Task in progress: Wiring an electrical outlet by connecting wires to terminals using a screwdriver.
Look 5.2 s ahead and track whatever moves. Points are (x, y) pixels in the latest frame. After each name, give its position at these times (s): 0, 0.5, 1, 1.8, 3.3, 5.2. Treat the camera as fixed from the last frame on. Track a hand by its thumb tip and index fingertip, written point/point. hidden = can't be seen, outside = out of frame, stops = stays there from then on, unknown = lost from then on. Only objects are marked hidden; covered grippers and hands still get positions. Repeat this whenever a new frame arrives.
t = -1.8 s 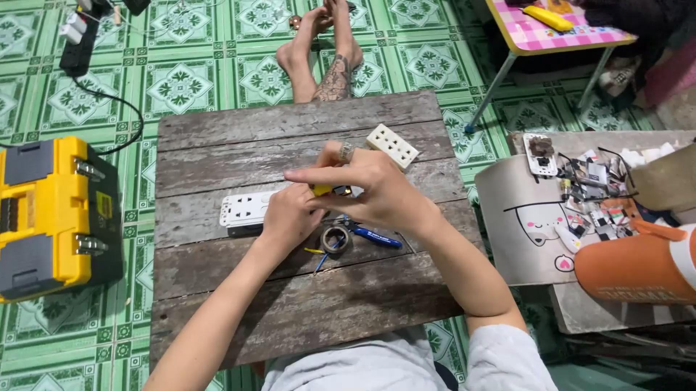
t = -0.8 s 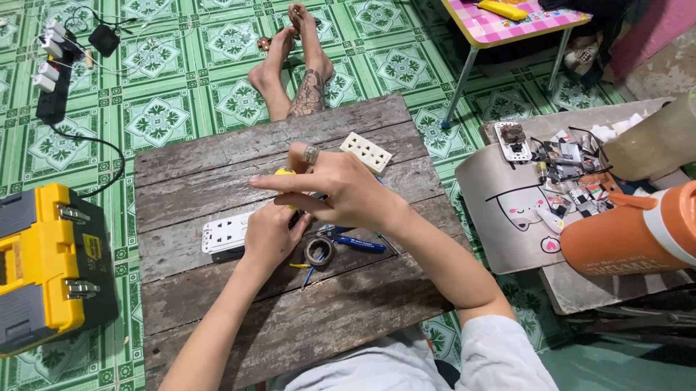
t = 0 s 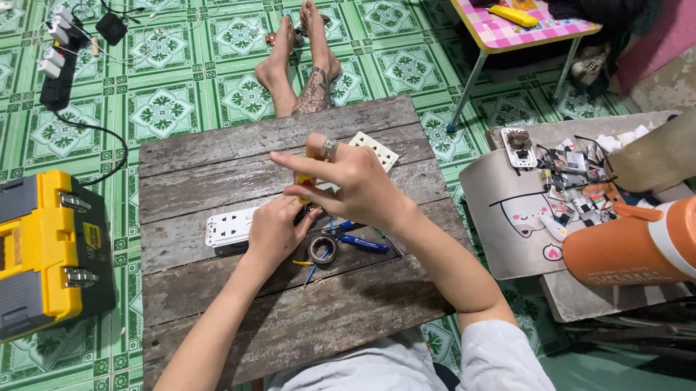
yellow and red screwdriver: (304, 182) (290, 176) (285, 193) (284, 190) (392, 214) (395, 217)
black outlet base with terminals: hidden hidden hidden (319, 202) (316, 200) (317, 218)
left hand: (311, 211)/(304, 206) (311, 211)/(302, 207) (310, 212)/(302, 207) (309, 213)/(299, 211) (316, 204)/(311, 194) unknown
right hand: (286, 190)/(273, 158) (285, 192)/(260, 168) (294, 180)/(262, 161) (283, 199)/(257, 173) (378, 172)/(378, 151) unknown

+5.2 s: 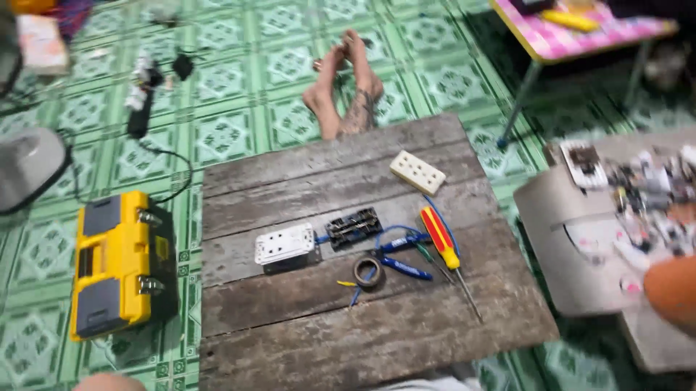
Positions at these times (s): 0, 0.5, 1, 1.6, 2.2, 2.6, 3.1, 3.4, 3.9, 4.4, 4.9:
cream three-socket outlet cover: (418, 172) (418, 172) (418, 172) (386, 168) (344, 223) (338, 225) (337, 227) (337, 227) (338, 227) (343, 225) (345, 226)
black outlet base with terminals: (353, 228) (353, 228) (353, 228) (350, 217) (320, 236) (321, 243) (318, 246) (317, 246) (317, 246) hidden hidden

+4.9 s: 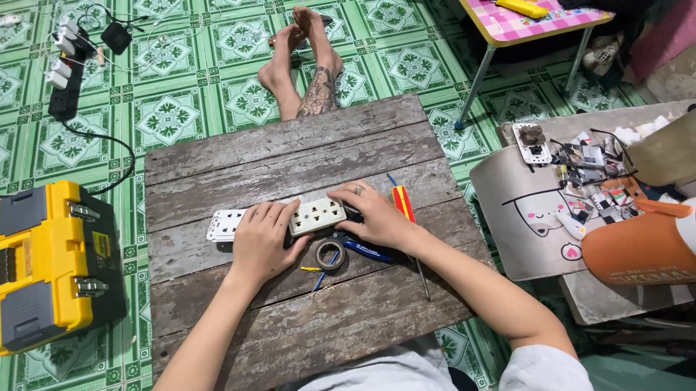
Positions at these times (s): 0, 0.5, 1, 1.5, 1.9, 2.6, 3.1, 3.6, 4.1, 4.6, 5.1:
cream three-socket outlet cover: (316, 215) (317, 214) (317, 215) (314, 223) (314, 228) (311, 226) (297, 218) (303, 213) (307, 211) stops
black outlet base with terminals: hidden hidden hidden hidden hidden hidden (319, 220) (324, 213) (329, 216) (332, 214) (335, 213)
left hand: (306, 234)/(298, 200) (306, 234)/(298, 200) (306, 234)/(299, 200) (318, 235)/(309, 200) (323, 238)/(310, 203) (320, 238)/(306, 204) (306, 240)/(289, 198) (310, 234)/(295, 193) (314, 233)/(299, 193) stops
right hand: (338, 228)/(331, 197) (339, 228)/(332, 198) (339, 228)/(332, 198) (333, 234)/(326, 188) (334, 236)/(329, 184) (333, 234)/(328, 189) (332, 229)/(327, 205) (338, 215)/(330, 214) (339, 218)/(337, 220) (339, 214)/(337, 218) (337, 218)/(328, 201)

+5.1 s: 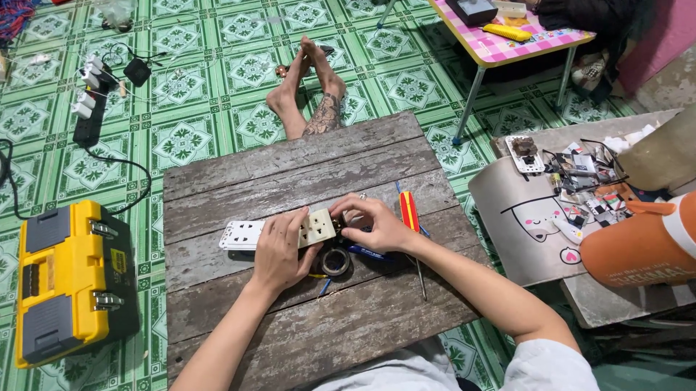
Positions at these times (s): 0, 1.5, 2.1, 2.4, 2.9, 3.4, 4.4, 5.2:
yellow and red screwdriver: (411, 219) (411, 219) (411, 219) (411, 219) (411, 219) (411, 219) (411, 219) (409, 241)
left hand: (320, 243)/(307, 207) (326, 245)/(313, 215) (321, 245)/(310, 216) (322, 245)/(312, 216) (321, 244)/(312, 215) (322, 244)/(313, 213) (318, 238)/(310, 205) (305, 234)/(307, 218)
right hand: (340, 230)/(331, 215) (341, 238)/(326, 204) (339, 240)/(322, 207) (340, 240)/(323, 209) (341, 239)/(323, 213) (334, 245)/(323, 213) (343, 232)/(330, 201) (395, 198)/(411, 189)

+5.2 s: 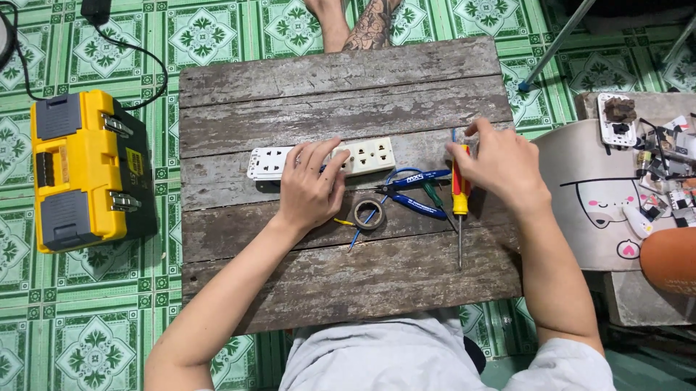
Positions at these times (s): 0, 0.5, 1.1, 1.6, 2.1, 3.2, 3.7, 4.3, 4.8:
yellow and red screwdriver: (460, 198) (477, 172) (485, 98) (435, 161) (457, 156) (462, 125) (439, 141) (384, 130) (383, 129)
roll of black electrical tape: (368, 214) (368, 214) (368, 214) (368, 214) (368, 214) (277, 135) (283, 135) stops
left hand: (344, 167)/(349, 150) (334, 169)/(347, 154) (349, 176)/(346, 142) (317, 162)/(322, 154) (329, 182)/(321, 143) (284, 153)/(272, 124) (350, 170)/(342, 152) (361, 167)/(346, 152) (361, 165)/(347, 152)
right hand: (453, 144)/(473, 137) (481, 120)/(469, 114) (548, 89)/(515, 84) (494, 125)/(467, 132) (520, 129)/(493, 128) (519, 109)/(502, 104) (504, 126)/(480, 105) (424, 102)/(414, 89) (422, 107)/(412, 92)

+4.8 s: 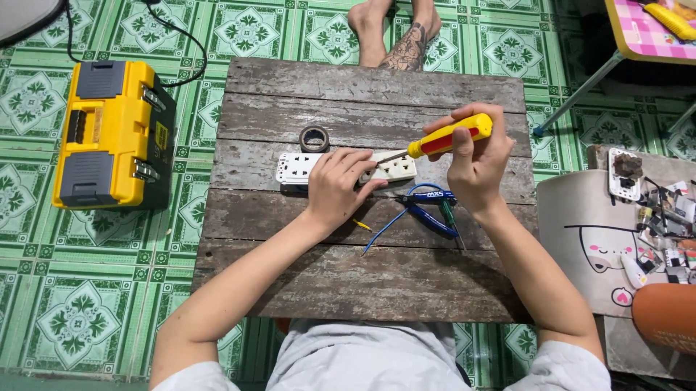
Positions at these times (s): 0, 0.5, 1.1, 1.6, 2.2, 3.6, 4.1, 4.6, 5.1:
yellow and red screwdriver: (433, 143) (432, 144) (434, 146) (434, 143) (429, 143) (366, 137) (395, 147) (399, 129) (395, 131)
cream three-socket outlet cover: (387, 166) (394, 165) (398, 164) (396, 166) (393, 163) hidden hidden (367, 166) (367, 168)
left hand: (385, 178)/(374, 163) (381, 174)/(376, 163) (381, 175)/(371, 162) (381, 173)/(370, 161) (376, 172)/(367, 159) (371, 174)/(373, 149) (374, 171)/(372, 158) (370, 172)/(366, 155) (370, 176)/(366, 158)
right hand: (465, 129)/(455, 115) (450, 132)/(445, 120) (447, 130)/(443, 117) (439, 128)/(438, 117) (429, 130)/(436, 119) (377, 157)/(370, 149) (372, 163)/(371, 154) (374, 157)/(370, 146) (371, 158)/(367, 152)

